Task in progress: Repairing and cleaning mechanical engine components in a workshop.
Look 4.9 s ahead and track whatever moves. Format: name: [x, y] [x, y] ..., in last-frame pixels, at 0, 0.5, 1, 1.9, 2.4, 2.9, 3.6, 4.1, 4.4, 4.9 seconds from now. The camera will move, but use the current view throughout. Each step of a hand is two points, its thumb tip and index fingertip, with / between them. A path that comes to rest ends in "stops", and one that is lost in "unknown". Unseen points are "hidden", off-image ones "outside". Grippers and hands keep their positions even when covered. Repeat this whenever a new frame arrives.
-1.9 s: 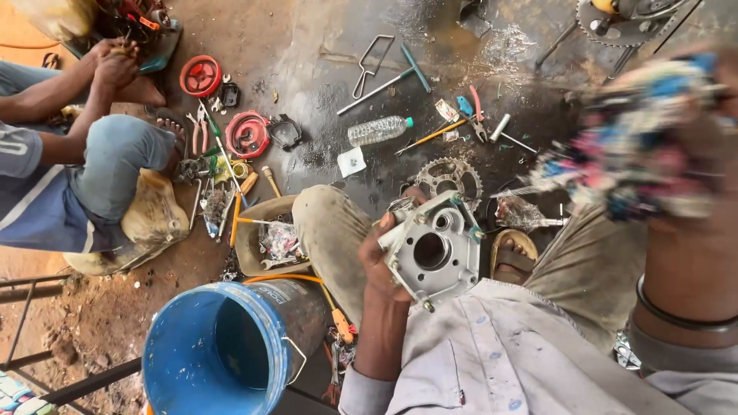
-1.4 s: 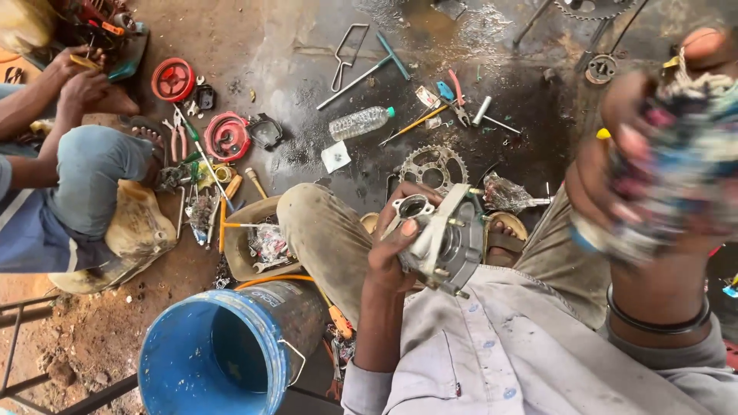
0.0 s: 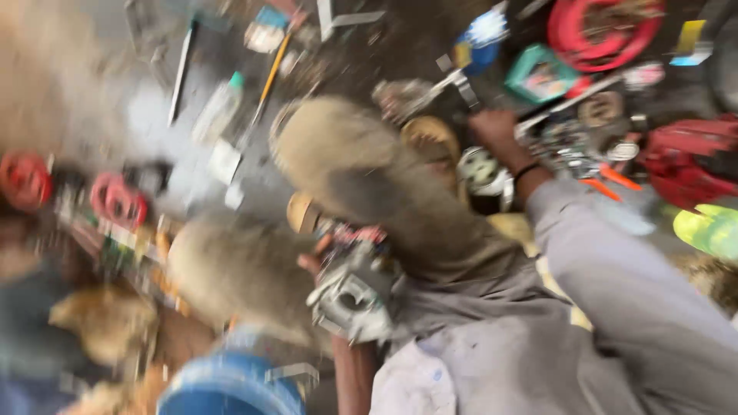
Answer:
silver engine crankcase half: [351, 297] [366, 259] [379, 240] [372, 243] [374, 244] [370, 248] [377, 252] [420, 263] stops
multicoloured cotton waste rag: [355, 239] [338, 214] [360, 204] [349, 204] [352, 205] [349, 204] [362, 205] [401, 204] stops
purple-handled scraper blade: [486, 115] [490, 95] [408, 209] [353, 212] [385, 216] [372, 219] [401, 211] [406, 225] [389, 219] [378, 219]
left hand: [317, 229]/[361, 206] [307, 227]/[325, 207] [334, 213]/[342, 211] [327, 225]/[345, 221] [326, 224]/[347, 225] [340, 223]/[345, 222] [349, 221]/[342, 210] [359, 230]/[356, 221] [361, 229]/[360, 220] [355, 225]/[356, 215]
right hand: [477, 130]/[480, 127] [493, 91]/[502, 84] [416, 210]/[403, 194] [361, 208]/[346, 197] [390, 220]/[384, 205] [385, 215]/[365, 204] [412, 213]/[395, 197] [418, 215]/[395, 202] [416, 213]/[380, 200] [387, 211]/[371, 199]

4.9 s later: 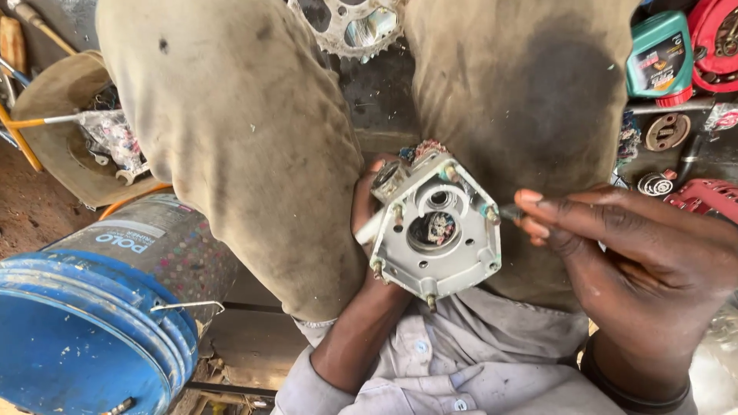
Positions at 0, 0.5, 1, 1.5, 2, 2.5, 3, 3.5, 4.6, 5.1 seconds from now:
silver engine crankcase half: [434, 228] [422, 218] [431, 214] [432, 219] [438, 201] [436, 211] [450, 220] [467, 247] [458, 237] [445, 235]
multicoloured cotton waste rag: [426, 152] [410, 144] [420, 142] [423, 151] [423, 128] [422, 136] [425, 143] [429, 166] [418, 158] [414, 157]
purple-handled scraper blade: [519, 216] [511, 204] [520, 216] [527, 233] [522, 226] [527, 219] [535, 222] [542, 230] [560, 269] [550, 243]
left hand: [363, 156]/[367, 144] [384, 156]/[394, 139] [374, 169]/[390, 153] [370, 169]/[388, 155] [358, 174]/[371, 166] [358, 173]/[372, 168] [361, 172]/[375, 169] [363, 174]/[377, 174] [371, 194]/[394, 198] [368, 187]/[393, 190]
right hand: [543, 208]/[540, 183] [533, 208]/[533, 180] [556, 222]/[539, 197] [577, 228]/[562, 214] [545, 230]/[537, 213] [557, 227]/[554, 216] [549, 230]/[553, 218] [538, 228]/[524, 209] [561, 230]/[565, 201] [494, 264]/[492, 221]

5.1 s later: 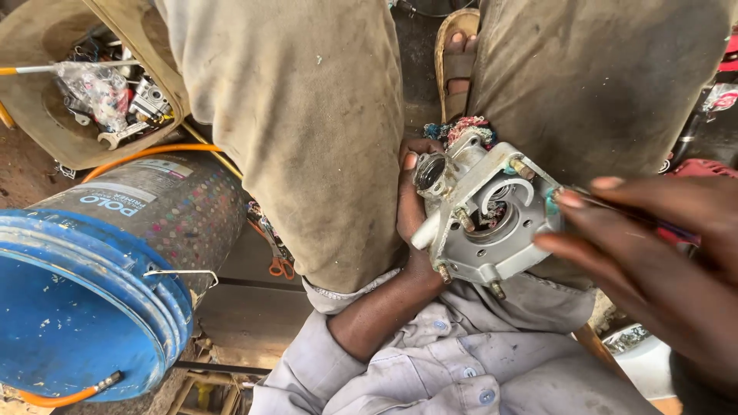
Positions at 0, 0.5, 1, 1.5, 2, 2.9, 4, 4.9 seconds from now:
silver engine crankcase half: [489, 212] [479, 205] [480, 203] [478, 197] [463, 195] [470, 201] [481, 197] [482, 185]
multicoloured cotton waste rag: [464, 130] [463, 126] [464, 124] [470, 118] [457, 119] [466, 130] [461, 123] [472, 114]
purple-handled scraper blade: [634, 217] [655, 147] [576, 195] [584, 186] [570, 192] hidden [543, 243] [558, 238]
left hand: [411, 159]/[437, 163] [416, 154]/[446, 160] [412, 151]/[446, 158] [434, 156]/[453, 151] [421, 140]/[448, 136] [410, 141]/[440, 130] [416, 149]/[445, 145] [421, 155]/[440, 126]
right hand: [560, 239]/[574, 192] [677, 191]/[681, 173] [595, 203]/[601, 187] [597, 198]/[610, 175] [589, 200]/[600, 173] [573, 267]/[565, 230] [554, 248]/[564, 237] [577, 243]/[583, 221]

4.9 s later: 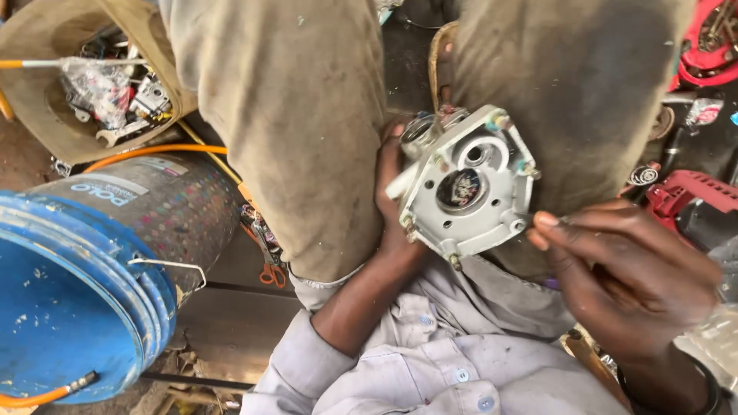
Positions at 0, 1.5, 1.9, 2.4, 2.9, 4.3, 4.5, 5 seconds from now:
silver engine crankcase half: [465, 184] [469, 192] [459, 197] [455, 200] [465, 227] [483, 120] [470, 111] [461, 104]
multicoloured cotton waste rag: [454, 116] [449, 118] [437, 121] [446, 122] [447, 149] [484, 120] [471, 111] [461, 104]
purple-handled scraper blade: [533, 228] [502, 298] [518, 301] [500, 298] [546, 256] [602, 123] [571, 120] [547, 144]
left hand: [407, 153]/[426, 130] [412, 163]/[425, 144] [375, 166]/[383, 155] [412, 174]/[416, 156] [417, 193]/[429, 168] [431, 70]/[457, 51] [420, 70]/[444, 48] [410, 59]/[441, 49]
right hand: [552, 234]/[554, 209] [525, 275]/[525, 279] [505, 295]/[514, 296] [493, 297]/[508, 287] [553, 269]/[575, 252] [630, 121]/[635, 95] [598, 125]/[603, 98] [583, 166]/[570, 124]

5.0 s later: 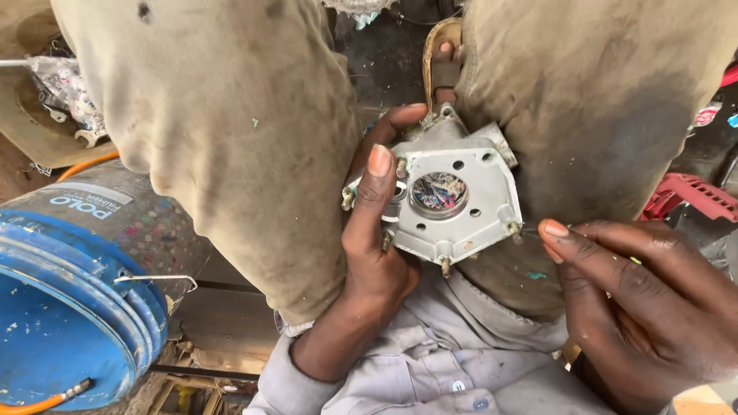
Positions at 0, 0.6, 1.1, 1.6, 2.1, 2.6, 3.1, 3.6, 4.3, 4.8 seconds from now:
silver engine crankcase half: [438, 193] [441, 189] [442, 189] [451, 195] [454, 200] [451, 199] [452, 194] [452, 190] [453, 185] [452, 193]
multicoloured cotton waste rag: [438, 193] [440, 191] [442, 189] [452, 194] [455, 199] [451, 198] [450, 194] [450, 190] [453, 183] [452, 193]
purple-handled scraper blade: [534, 232] [540, 225] [547, 211] [552, 224] [553, 229] [553, 231] [546, 224] [540, 222] [530, 227] [501, 254]
left hand: [377, 154]/[420, 112] [377, 148]/[415, 105] [378, 146]/[417, 107] [387, 154]/[425, 112] [393, 156]/[431, 113] [389, 154]/[426, 111] [382, 165]/[415, 106] [379, 165]/[416, 105] [383, 166]/[419, 107] [388, 167]/[423, 117]
right hand: [572, 257]/[560, 224] [590, 252]/[568, 220] [579, 248]/[576, 219] [593, 248]/[578, 231] [596, 246]/[583, 228] [578, 253]/[577, 232] [570, 249]/[578, 236] [548, 252]/[567, 227] [557, 237]/[558, 234] [537, 256]/[537, 256]

